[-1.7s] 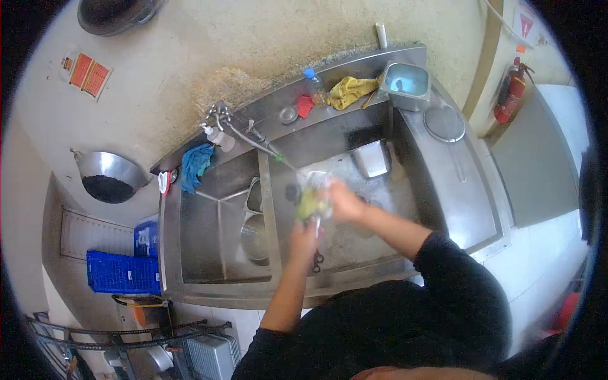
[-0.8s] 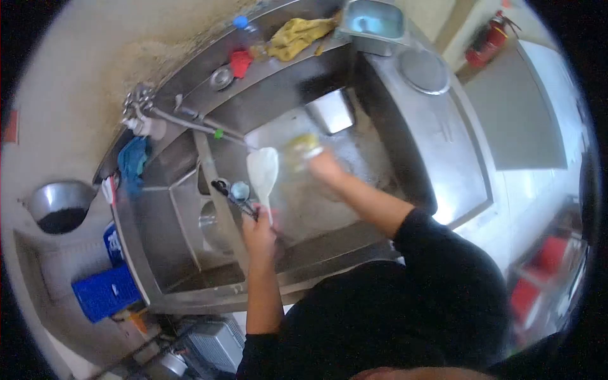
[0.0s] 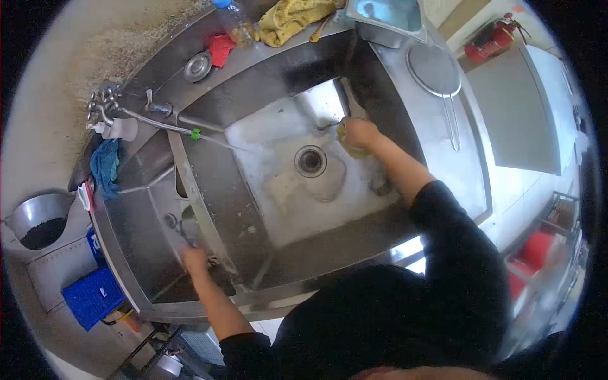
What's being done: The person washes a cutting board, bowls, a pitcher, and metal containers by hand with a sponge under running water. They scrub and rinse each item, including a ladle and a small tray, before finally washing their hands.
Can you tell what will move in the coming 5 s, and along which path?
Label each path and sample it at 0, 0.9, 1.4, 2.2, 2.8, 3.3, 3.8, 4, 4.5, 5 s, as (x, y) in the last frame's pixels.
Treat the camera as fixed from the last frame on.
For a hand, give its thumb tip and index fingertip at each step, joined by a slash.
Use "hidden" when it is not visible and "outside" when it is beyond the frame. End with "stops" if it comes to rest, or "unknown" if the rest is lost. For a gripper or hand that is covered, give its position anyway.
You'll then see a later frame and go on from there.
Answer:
yellow-green sponge: (350, 142) (324, 161) (310, 172) (278, 197) (275, 187) (321, 111) (322, 143) (320, 171) (343, 170) (346, 171)
utensil bunch (white paddle, scissors, scoop): (179, 228) (197, 243) (197, 243) (197, 243) (197, 243) (197, 243) hidden hidden hidden hidden
clear plastic pitcher: hidden (312, 193) (273, 191) (235, 213) (245, 201) (154, 241) (191, 247) (204, 248) stops
rectangular steel container: (322, 104) (322, 104) (322, 104) (322, 104) (322, 104) (322, 105) (327, 133) (299, 154) (315, 157) (343, 137)
dark metal spoon: hidden hidden hidden hidden hidden hidden (298, 118) (272, 141) (271, 176) (255, 154)
left hand: (197, 245)/(185, 242) (276, 169)/(288, 168) (313, 190)/(308, 188) (290, 232)/(282, 223) (297, 249)/(289, 243) (152, 254)/(145, 256) (204, 223)/(192, 216) (268, 179)/(263, 169) (271, 172)/(269, 174) (255, 158)/(252, 155)
right hand: (340, 136)/(347, 130) (301, 148)/(295, 149) (389, 20)/(391, 18) (277, 218)/(259, 203) (258, 223)/(244, 222) (317, 104)/(313, 90) (313, 131)/(315, 129) (308, 160)/(304, 158) (331, 163)/(328, 160) (343, 160)/(338, 147)

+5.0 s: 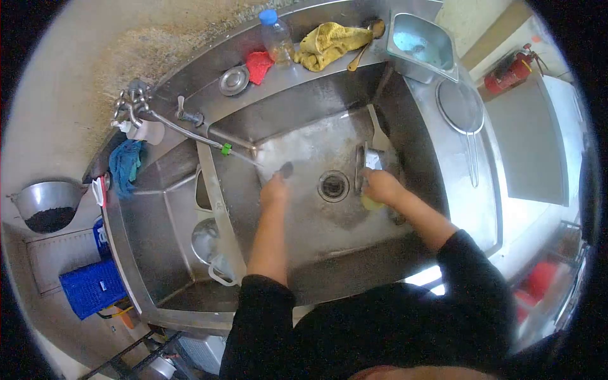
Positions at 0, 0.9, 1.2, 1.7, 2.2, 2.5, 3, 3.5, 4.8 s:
yellow-green sponge: (371, 200) (306, 153) (294, 199) (304, 192) (307, 202) (372, 140) (360, 157) (340, 184) (317, 181)
dark metal spoon: (282, 175) (300, 185) (290, 200) (304, 210) (191, 213) (199, 237) hidden hidden hidden
white plastic rice paddle: (378, 134) (378, 134) (378, 134) (378, 134) (378, 134) (373, 116) (290, 169) (288, 177) (315, 200)
left hand: (283, 178)/(279, 175) (302, 192)/(293, 190) (291, 211)/(283, 204) (302, 219)/(296, 211) (197, 210)/(198, 204) (194, 239)/(188, 240) (289, 175)/(298, 175) (285, 183)/(282, 182) (324, 201)/(324, 199)
right hand: (369, 189)/(365, 177) (317, 147)/(319, 137) (310, 206)/(302, 193) (309, 192)/(300, 182) (308, 199)/(304, 188) (368, 125)/(370, 128) (304, 194)/(303, 193) (336, 184)/(335, 175) (323, 182)/(317, 173)

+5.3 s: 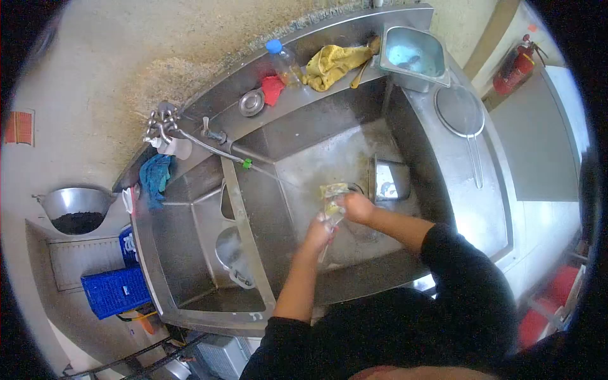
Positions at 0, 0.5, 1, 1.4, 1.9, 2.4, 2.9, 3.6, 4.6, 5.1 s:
yellow-green sponge: (333, 198) (328, 175) (343, 188) (352, 196) (340, 166) (338, 195) (355, 172) (400, 53) (382, 102) (395, 162)
rectangular steel container: (389, 180) (389, 180) (391, 178) (387, 183) (354, 176) (310, 183) (302, 177) (260, 137) (320, 189) (315, 195)
white plastic rice paddle: (332, 217) (322, 196) (193, 235) (210, 258) (210, 258) (210, 258) (210, 258) hidden hidden hidden
left hand: (334, 218)/(336, 212) (322, 208)/(323, 207) (200, 238)/(197, 236) (311, 221)/(304, 206) (322, 204)/(328, 205) (290, 191)/(288, 185) (290, 185)/(285, 177) (262, 190)/(265, 189) (325, 165)/(316, 154) unknown
right hand: (339, 211)/(331, 201) (318, 190)/(318, 184) (367, 202)/(367, 200) (363, 198)/(365, 195) (342, 175)/(344, 172) (328, 185)/(332, 186) (347, 170)/(352, 166) (405, 59)/(409, 49) (386, 103)/(386, 100) unknown

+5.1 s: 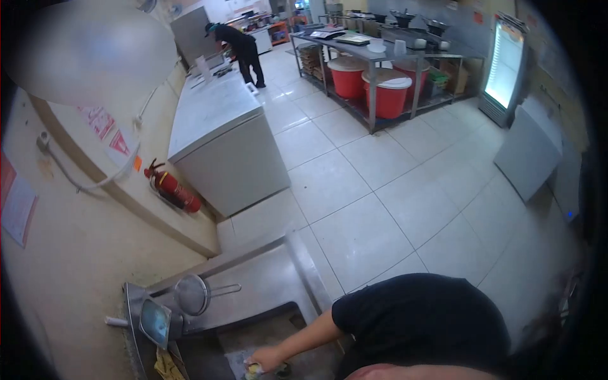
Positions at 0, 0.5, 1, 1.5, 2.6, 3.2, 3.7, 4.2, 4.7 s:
yellow-green sponge: (214, 370) (250, 369) (288, 363) hidden hidden hidden outside outside outside

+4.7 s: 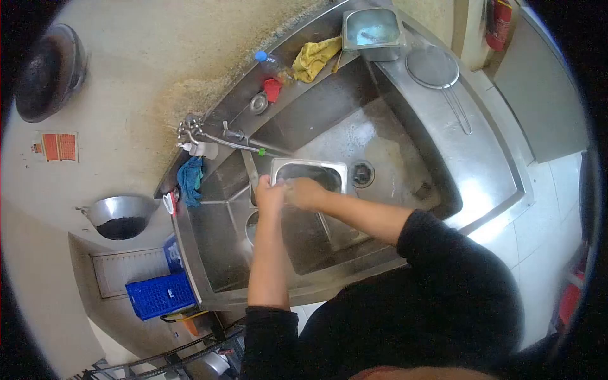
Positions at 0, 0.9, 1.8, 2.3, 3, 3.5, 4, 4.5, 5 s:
yellow-green sponge: (312, 191) (288, 193) (262, 211) (301, 249) hidden hidden hidden hidden (277, 224)
rectangular steel container: (309, 182) (275, 178) (269, 245) (259, 264) (243, 250) (252, 246) (252, 231) (252, 227) (244, 241)
left hand: (278, 180)/(274, 177) (272, 207)/(276, 202) (242, 251)/(240, 236) (260, 279)/(248, 268) (259, 256)/(263, 248) (255, 248)/(253, 236) (257, 252)/(258, 236) (251, 253)/(250, 233) (240, 264)/(235, 252)
right hand: (284, 197)/(288, 194) (300, 202)/(289, 197) (265, 229)/(259, 211) (283, 255)/(288, 244) (274, 251)/(273, 248) (300, 245)/(299, 243) (254, 237)/(251, 232) (253, 239)/(248, 233) (277, 230)/(273, 229)

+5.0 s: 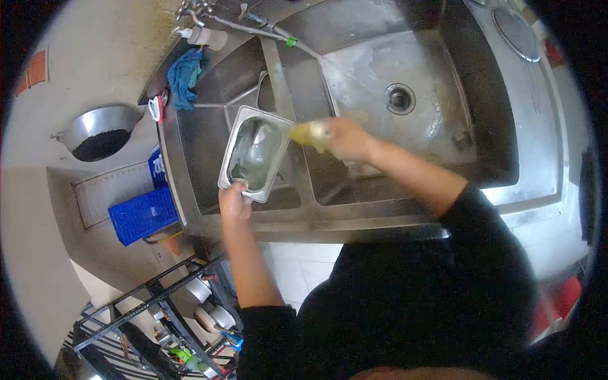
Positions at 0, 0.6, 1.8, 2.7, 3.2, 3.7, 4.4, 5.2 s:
yellow-green sponge: (310, 134) hidden (421, 124) outside stops
rectangular steel container: (255, 153) (282, 154) (221, 149) (248, 104) (259, 87) stops
left hand: (245, 185)/(238, 168) (290, 187)/(279, 161) (207, 175)/(200, 165) (258, 87)/(252, 90) (357, 76)/(355, 76) (351, 65)/(358, 67) (360, 69)/(369, 76) (311, 47)/(322, 44)
right hand: (315, 143)/(307, 140) (254, 180)/(254, 184) (415, 132)/(417, 125) unknown

